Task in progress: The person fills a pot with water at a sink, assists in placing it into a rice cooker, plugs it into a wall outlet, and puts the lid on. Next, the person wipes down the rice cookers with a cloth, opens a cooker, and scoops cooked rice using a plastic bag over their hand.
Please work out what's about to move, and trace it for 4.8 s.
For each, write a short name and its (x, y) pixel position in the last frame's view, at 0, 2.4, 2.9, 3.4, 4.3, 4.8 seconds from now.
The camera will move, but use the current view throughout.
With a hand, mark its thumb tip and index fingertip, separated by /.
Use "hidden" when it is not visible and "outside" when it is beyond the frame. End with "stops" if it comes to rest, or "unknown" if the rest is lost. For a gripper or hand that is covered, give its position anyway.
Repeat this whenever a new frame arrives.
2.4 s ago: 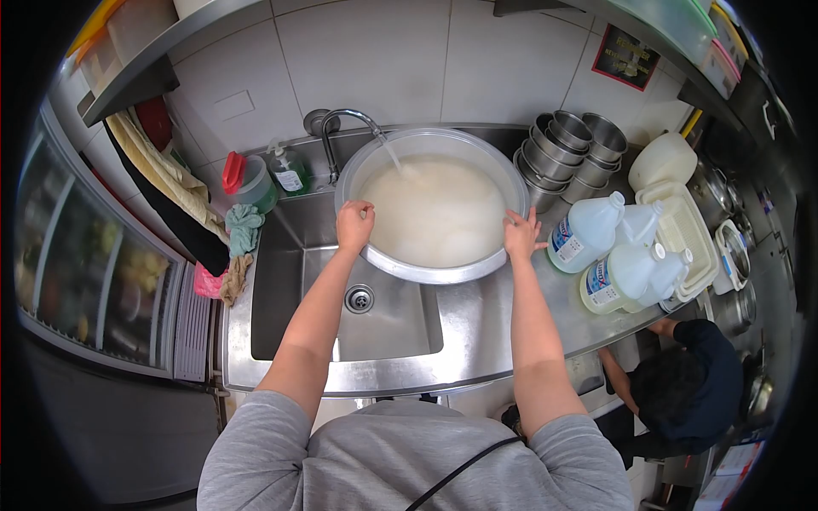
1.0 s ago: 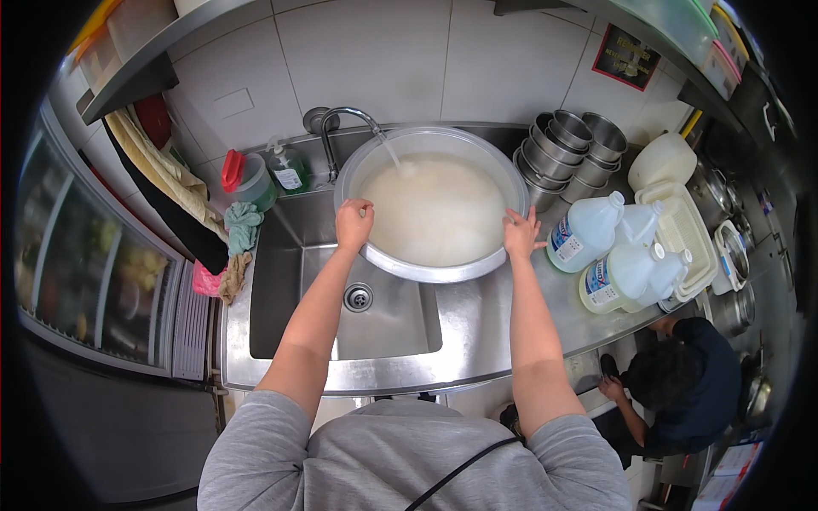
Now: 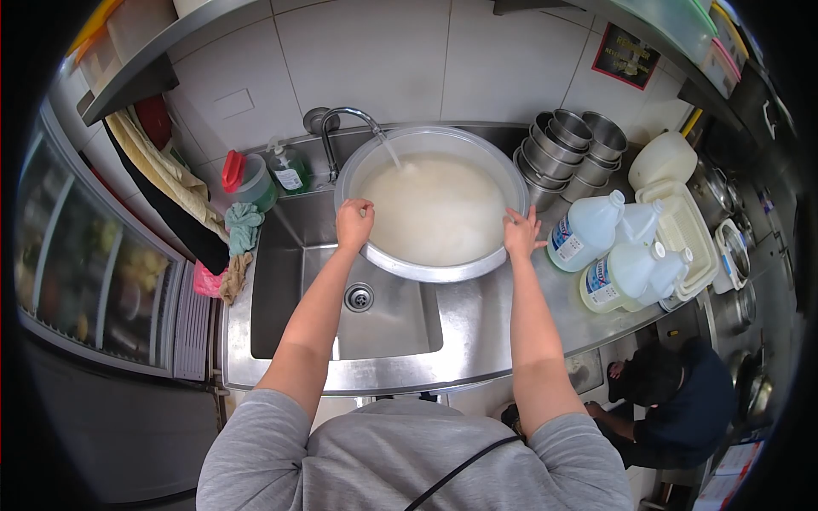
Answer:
curved chrome faucet spout: (345, 110) (345, 110) (345, 110) (345, 110) (341, 111) (312, 146)

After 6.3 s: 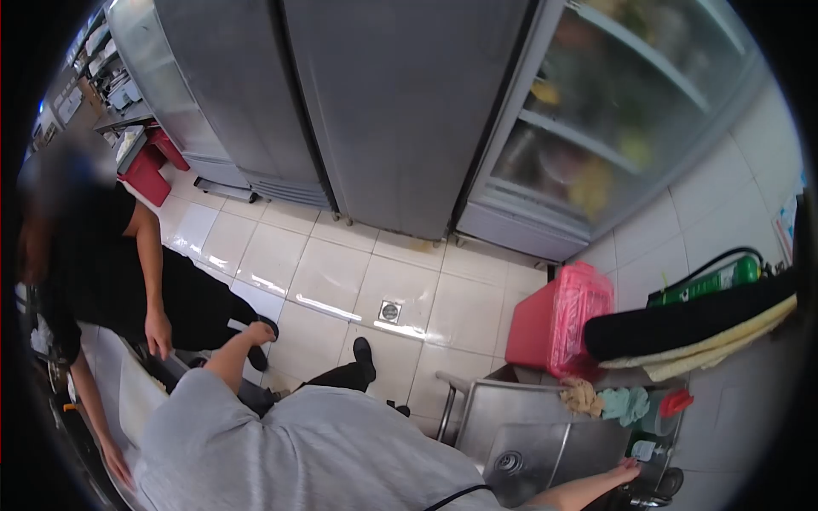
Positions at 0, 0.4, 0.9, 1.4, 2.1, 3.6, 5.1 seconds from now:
left hand: (274, 340)/(271, 336) (275, 297)/(271, 298) (240, 146)/(249, 147) (127, 170)/(129, 170) (139, 256)/(139, 266) (84, 166)/(84, 166) (109, 99)/(110, 98)
right hand: (645, 463)/(642, 459) (557, 260)/(555, 257) (232, 139)/(221, 133) (123, 172)/(119, 170) (157, 152)/(158, 153) (136, 121)/(141, 111) (117, 115)/(120, 115)

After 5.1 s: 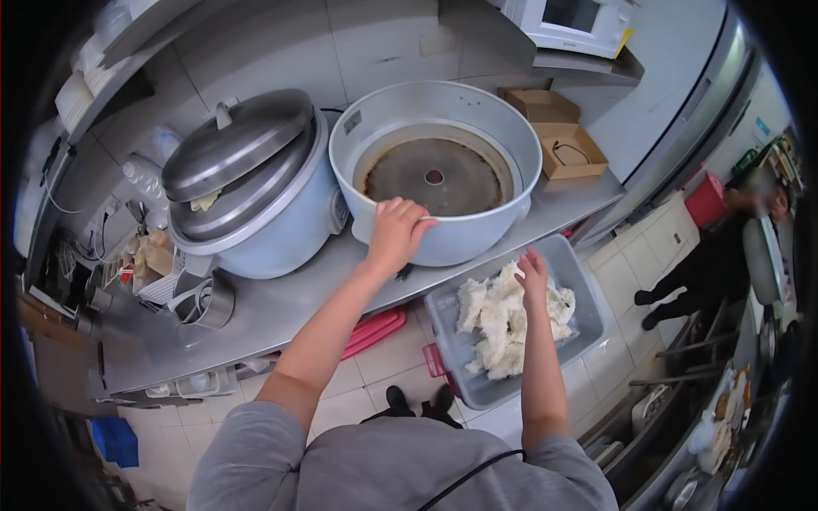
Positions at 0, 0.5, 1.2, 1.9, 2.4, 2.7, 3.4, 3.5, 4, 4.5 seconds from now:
large metal inner pot of rice: (762, 259) (762, 259) (762, 259) (762, 259) (762, 259) (762, 259) (471, 175) (468, 171) (445, 156) (447, 156)
pale blue rice cooker body: (435, 172) (444, 197) (461, 211) (465, 224) (446, 255) (459, 277) (460, 233) (459, 228) (447, 214) (439, 202)
left hand: (434, 223)/(424, 220) (345, 249)/(339, 248) (405, 299)/(414, 293) (466, 333)/(468, 324) (456, 339)/(461, 328) (454, 336)/(461, 327) (400, 259)/(410, 260) (397, 254)/(403, 261) (383, 241)/(390, 245) (358, 272)/(363, 262)
right hand: (522, 256)/(528, 248) (526, 269)/(501, 273) (553, 267)/(534, 264) (574, 261)/(566, 258) (569, 268)/(561, 265) (554, 264)/(551, 252) (521, 243)/(499, 238) (520, 239)/(497, 236) (491, 224)/(458, 241) (500, 219)/(469, 229)

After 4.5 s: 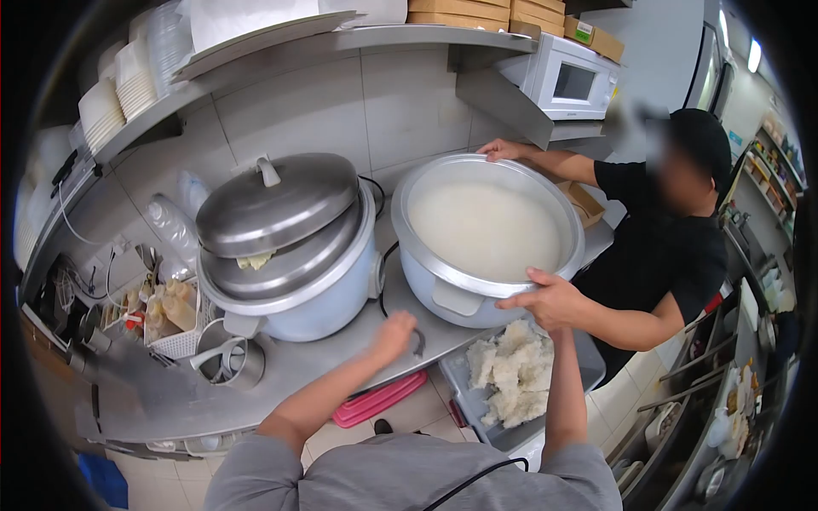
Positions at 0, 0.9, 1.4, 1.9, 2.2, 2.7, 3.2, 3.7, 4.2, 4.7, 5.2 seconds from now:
large metal inner pot of rice: (487, 226) (480, 223) (465, 212) (456, 194) (451, 187) (354, 155) stops
pale blue rice cooker body: (478, 266) (474, 255) (460, 244) (453, 226) (450, 219) (424, 205) stops
black power cord with plug: (382, 289) (331, 131) (340, 114) (325, 120) (318, 122) (293, 135) (260, 126) (320, 163) (320, 169) (312, 177) (311, 176)
domed steel lid with handle: (276, 202) (276, 202) (276, 202) (276, 202) (276, 202) (276, 202) (280, 203) (438, 181) (447, 175) (450, 173) (459, 168)
left hand: (405, 333)/(411, 323) (278, 47)/(276, 44) (276, 55)/(276, 50) (269, 70)/(268, 61) (277, 78)/(277, 75) (236, 112)/(236, 113) (225, 116)/(226, 122) (249, 166)/(246, 175) (254, 169)/(255, 174) (254, 179)/(247, 187) (254, 171)/(251, 175)
right hand: (537, 276)/(511, 287) (532, 295)/(539, 279) (517, 276)/(526, 261) (511, 244)/(518, 233) (507, 235)/(518, 218) (305, 167)/(312, 153) (270, 155)/(268, 135) (449, 146)/(449, 125) (463, 140)/(463, 123) (466, 136)/(463, 118) (474, 132)/(473, 115)

